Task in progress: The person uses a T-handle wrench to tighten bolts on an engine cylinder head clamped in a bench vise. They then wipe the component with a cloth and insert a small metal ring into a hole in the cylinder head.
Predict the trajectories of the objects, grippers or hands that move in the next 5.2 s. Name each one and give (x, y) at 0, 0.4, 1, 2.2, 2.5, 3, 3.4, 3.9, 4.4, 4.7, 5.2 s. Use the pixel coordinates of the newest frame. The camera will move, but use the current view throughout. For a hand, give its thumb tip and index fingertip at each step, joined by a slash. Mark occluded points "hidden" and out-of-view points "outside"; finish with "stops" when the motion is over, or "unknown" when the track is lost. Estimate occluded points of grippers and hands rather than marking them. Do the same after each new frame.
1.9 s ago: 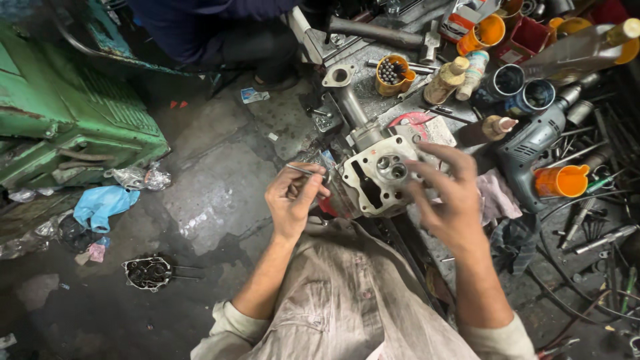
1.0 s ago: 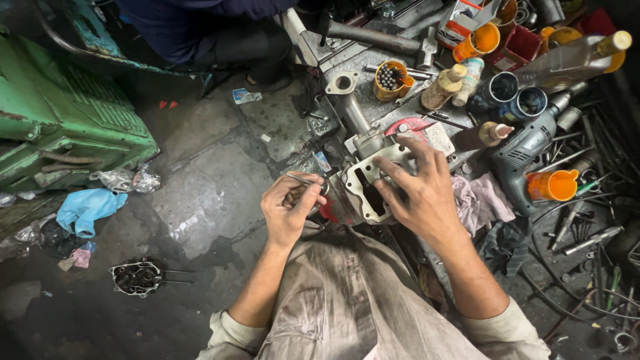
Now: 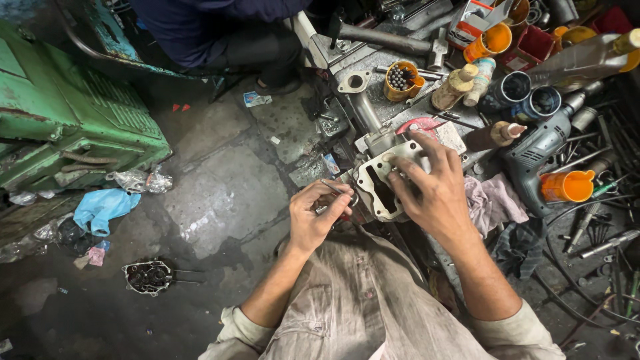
small steel engine valve: (342, 194) (346, 194) (347, 195) (345, 193) (346, 193) (345, 193) (346, 194) (348, 197) (332, 173) (415, 217) (417, 217)
left hand: (345, 196)/(346, 191) (350, 199)/(350, 192) (350, 199)/(351, 191) (349, 196)/(350, 192) (350, 196)/(350, 191) (350, 197)/(350, 192) (349, 198)/(350, 192) (347, 198)/(347, 187) (330, 172)/(328, 162) (394, 222)/(387, 216) (413, 210)/(415, 218)
right hand: (389, 177)/(391, 158) (389, 180)/(391, 158) (390, 180)/(388, 159) (391, 174)/(392, 158) (390, 181)/(387, 160) (388, 183)/(386, 161) (388, 181)/(387, 160) (390, 182)/(390, 162) (509, 189)/(456, 160) (484, 215)/(436, 185) (476, 250)/(434, 200)

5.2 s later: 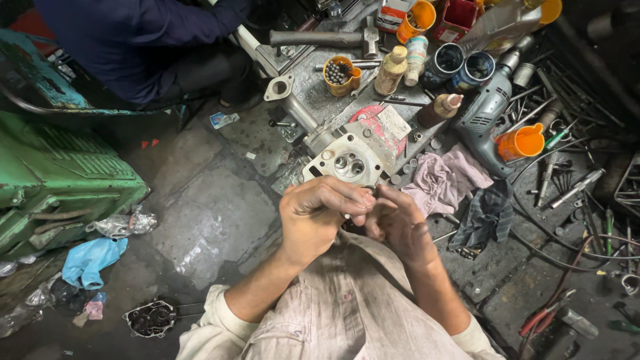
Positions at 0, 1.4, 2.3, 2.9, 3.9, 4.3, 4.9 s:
small steel engine valve: (362, 208) (330, 230) (356, 211) (369, 214) (361, 211) stops
left hand: (358, 201)/(358, 209) (328, 238)/(318, 236) (342, 210)/(330, 218) (366, 231)/(345, 223) (357, 213)/(343, 215) (355, 213)/(336, 208) (363, 222)/(338, 210)
right hand: (430, 226)/(385, 186) (342, 186)/(336, 158) (436, 209)/(370, 185) (410, 241)/(379, 188) (402, 230)/(379, 200) (403, 234)/(385, 202) (389, 220)/(379, 191)

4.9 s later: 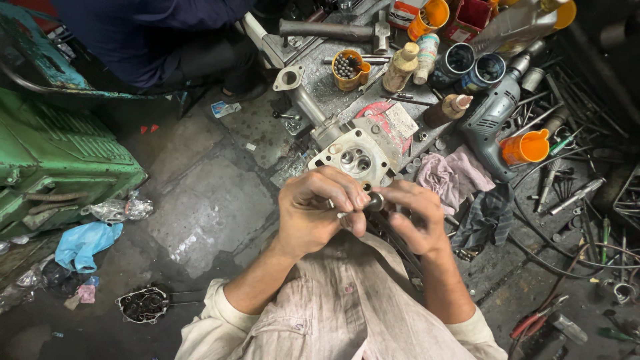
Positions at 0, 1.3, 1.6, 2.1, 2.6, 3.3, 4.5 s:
small steel engine valve: (366, 204) (379, 215) (375, 215) (372, 208) (384, 214) (380, 213) (388, 218)
left hand: (368, 219)/(343, 207) (367, 210)/(359, 217) (369, 212)/(358, 211) (381, 225)/(353, 205) (379, 217)/(368, 212) (375, 209)/(362, 209) (379, 212)/(371, 219)
right hand: (391, 219)/(383, 189) (415, 225)/(391, 197) (417, 229)/(391, 202) (417, 229)/(396, 201) (414, 223)/(392, 197) (418, 227)/(397, 200) (400, 228)/(394, 202)

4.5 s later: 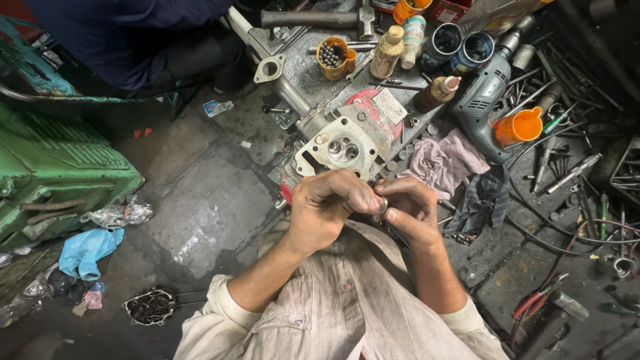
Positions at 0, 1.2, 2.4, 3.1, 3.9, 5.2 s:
small steel engine valve: (378, 205) (381, 204) (374, 201) (366, 198) (373, 199) (381, 207)
left hand: (367, 199)/(358, 205) (357, 199)/(361, 210) (375, 214)/(353, 198) (361, 205)/(342, 196) (371, 207)/(352, 193) (368, 200)/(365, 203)

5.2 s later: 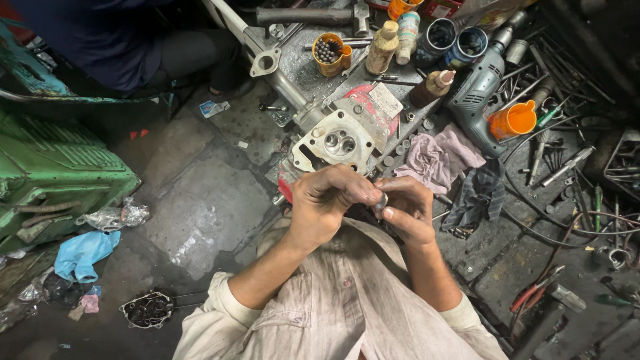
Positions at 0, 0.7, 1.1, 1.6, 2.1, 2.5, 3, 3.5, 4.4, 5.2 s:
small steel engine valve: (378, 200) (372, 201) (321, 180) (298, 177) (335, 198) (360, 197) (339, 141) (340, 143) (348, 151) (336, 150)
left hand: (365, 192)/(362, 195) (370, 207)/(351, 191) (318, 168)/(316, 174) (286, 174)/(280, 171) (343, 232)/(335, 230) (350, 217)/(352, 230) (276, 150)/(267, 143) (303, 142)/(296, 123) (303, 144)/(302, 120) (304, 145)/(316, 122)
right hand: (389, 214)/(385, 189) (392, 217)/(388, 192) (396, 201)/(394, 181) (380, 177)/(368, 152) (358, 206)/(373, 197) (365, 183)/(389, 173) (343, 146)/(356, 142) (346, 151)/(352, 145) (338, 176)/(344, 163) (332, 156)/(343, 166)

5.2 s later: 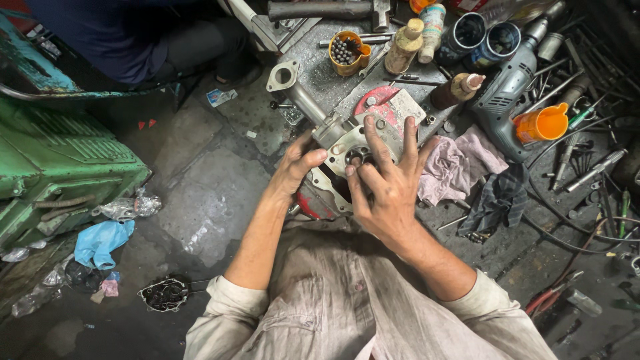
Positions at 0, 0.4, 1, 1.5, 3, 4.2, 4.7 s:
left hand: (322, 155)/(333, 127) (320, 154)/(332, 132) (320, 155)/(332, 136) (316, 149)/(323, 128) (319, 153)/(314, 122) (318, 147)/(319, 125) (320, 146)/(323, 129)

